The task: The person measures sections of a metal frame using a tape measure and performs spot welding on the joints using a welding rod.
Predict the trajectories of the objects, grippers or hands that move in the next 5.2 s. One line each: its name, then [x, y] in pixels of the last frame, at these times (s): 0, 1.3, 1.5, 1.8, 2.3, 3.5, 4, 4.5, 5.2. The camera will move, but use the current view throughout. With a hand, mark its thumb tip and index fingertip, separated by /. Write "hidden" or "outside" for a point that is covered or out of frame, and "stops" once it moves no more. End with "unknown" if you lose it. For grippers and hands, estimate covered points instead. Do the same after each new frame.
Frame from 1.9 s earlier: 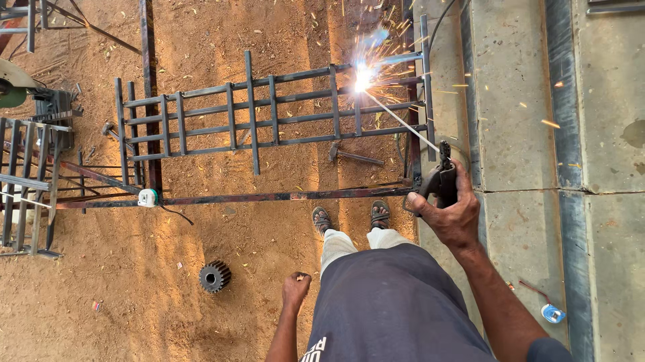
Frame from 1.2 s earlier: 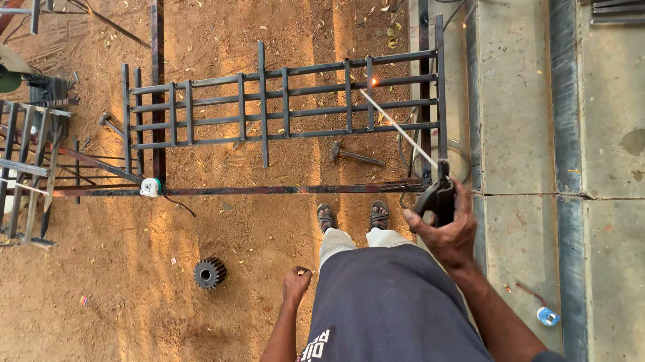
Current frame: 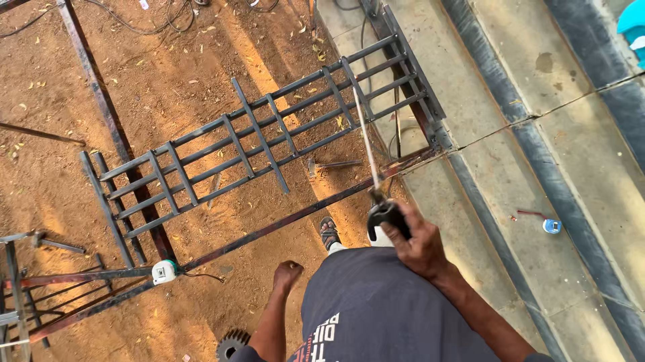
black electrode holder with welding rod: [385, 214] [372, 206] [372, 206] [372, 207] [373, 204] [358, 213] [359, 213] [359, 212] [379, 206]
right hand: [388, 223]/[396, 199] [370, 214]/[380, 187] [370, 216]/[379, 188] [371, 215]/[380, 188] [369, 214]/[380, 188] [358, 222]/[366, 195] [358, 222]/[366, 195] [356, 221]/[366, 195] [380, 216]/[388, 190]

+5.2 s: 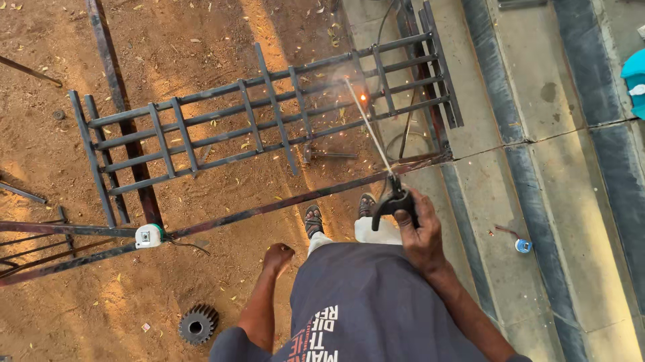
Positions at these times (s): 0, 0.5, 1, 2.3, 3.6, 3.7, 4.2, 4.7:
black electrode holder with welding rod: [397, 201] [471, 201] [483, 192] [490, 188] stops
left hand: [297, 249]/[294, 248] [326, 253]/[320, 251] [347, 268]/[340, 264] [362, 252]/[356, 247] [473, 243]/[467, 222] stops
right hand: [398, 212]/[407, 187] [444, 217]/[477, 183] [465, 208]/[482, 172] [471, 205]/[487, 168] [483, 202]/[504, 165] stops

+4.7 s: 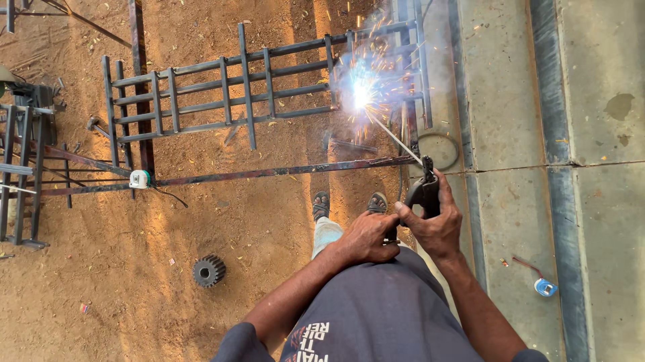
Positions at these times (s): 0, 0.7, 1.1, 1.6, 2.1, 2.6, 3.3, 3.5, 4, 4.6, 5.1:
black electrode holder with welding rod: [425, 191] [407, 189] [273, 208] [241, 225] [288, 213] [346, 215] [359, 224] [354, 232] [307, 277] [299, 283] [298, 266]
left hand: [394, 247]/[400, 225] [269, 293]/[267, 295] [239, 271]/[240, 269] [220, 275]/[223, 278] [220, 245]/[224, 241] outside outside outside outside outside [235, 339]/[226, 339]
right hand: [401, 205]/[434, 171] [379, 198]/[411, 174] [251, 230]/[279, 190] [221, 246]/[247, 206] [264, 224]/[296, 196] [323, 225]/[351, 201] [338, 234]/[363, 208] [335, 241]/[359, 217] [292, 284]/[312, 265] [289, 293]/[304, 275] [287, 277]/[299, 251]

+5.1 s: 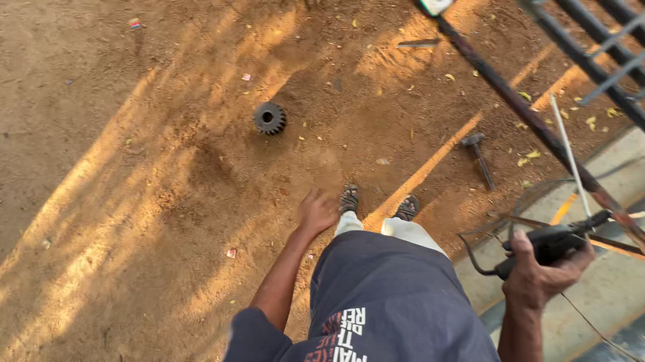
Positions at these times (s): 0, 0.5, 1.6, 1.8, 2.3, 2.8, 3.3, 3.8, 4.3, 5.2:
black electrode holder with welding rod: [551, 243] [607, 224] outside outside outside outside [627, 67] [623, 60] stops
left hand: [345, 213]/[334, 205] [382, 263]/[371, 263] [384, 62]/[376, 70] [384, 57]/[378, 62] [556, 91]/[548, 91] outside [595, 62]/[571, 87] [594, 57]/[571, 82] [598, 54]/[573, 80] [591, 56]/[568, 80]
right hand: [518, 238]/[569, 235] [575, 221]/[621, 209] outside outside outside outside [608, 58]/outside [606, 52]/outside stops

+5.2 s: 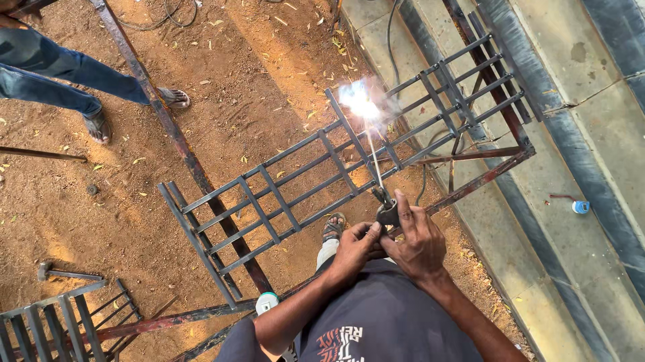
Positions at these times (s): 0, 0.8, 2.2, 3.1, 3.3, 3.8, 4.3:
black electrode holder with welding rod: [389, 212] [394, 211] [508, 170] [509, 165] [508, 165] [516, 171] [455, 234]
left hand: [375, 225]/[383, 230] [380, 224]/[388, 229] [521, 201]/[501, 200] [520, 200]/[501, 197] [517, 201]/[498, 198] [525, 206]/[506, 204] [450, 248]/[444, 253]
right hand: [382, 234]/[400, 190] [386, 233]/[407, 190] [496, 188]/[498, 148] [501, 189]/[497, 146] [501, 189]/[498, 146] [498, 194]/[506, 150] [457, 260]/[475, 216]

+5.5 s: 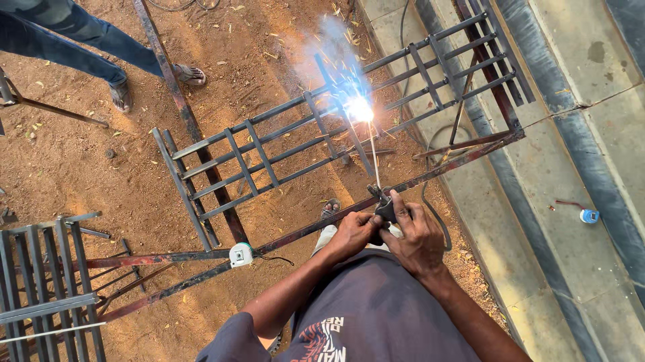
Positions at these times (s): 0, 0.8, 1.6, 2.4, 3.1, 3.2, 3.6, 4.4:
black electrode holder with welding rod: [386, 208] [395, 207] [483, 198] [489, 193] [488, 190] [499, 189] [443, 155] [433, 150]
left hand: [380, 217]/[385, 226] [389, 215]/[392, 225] [483, 219]/[475, 219] [493, 214]/[483, 215] [492, 215]/[481, 215] [494, 214]/[479, 207] [444, 178]/[427, 172] [433, 173]/[419, 169]
right hand: [381, 230]/[393, 191] [390, 229]/[405, 188] [467, 212]/[481, 174] [473, 208]/[481, 171] [472, 207]/[489, 168] [474, 203]/[498, 162] [428, 171]/[444, 132] [419, 164]/[428, 131]

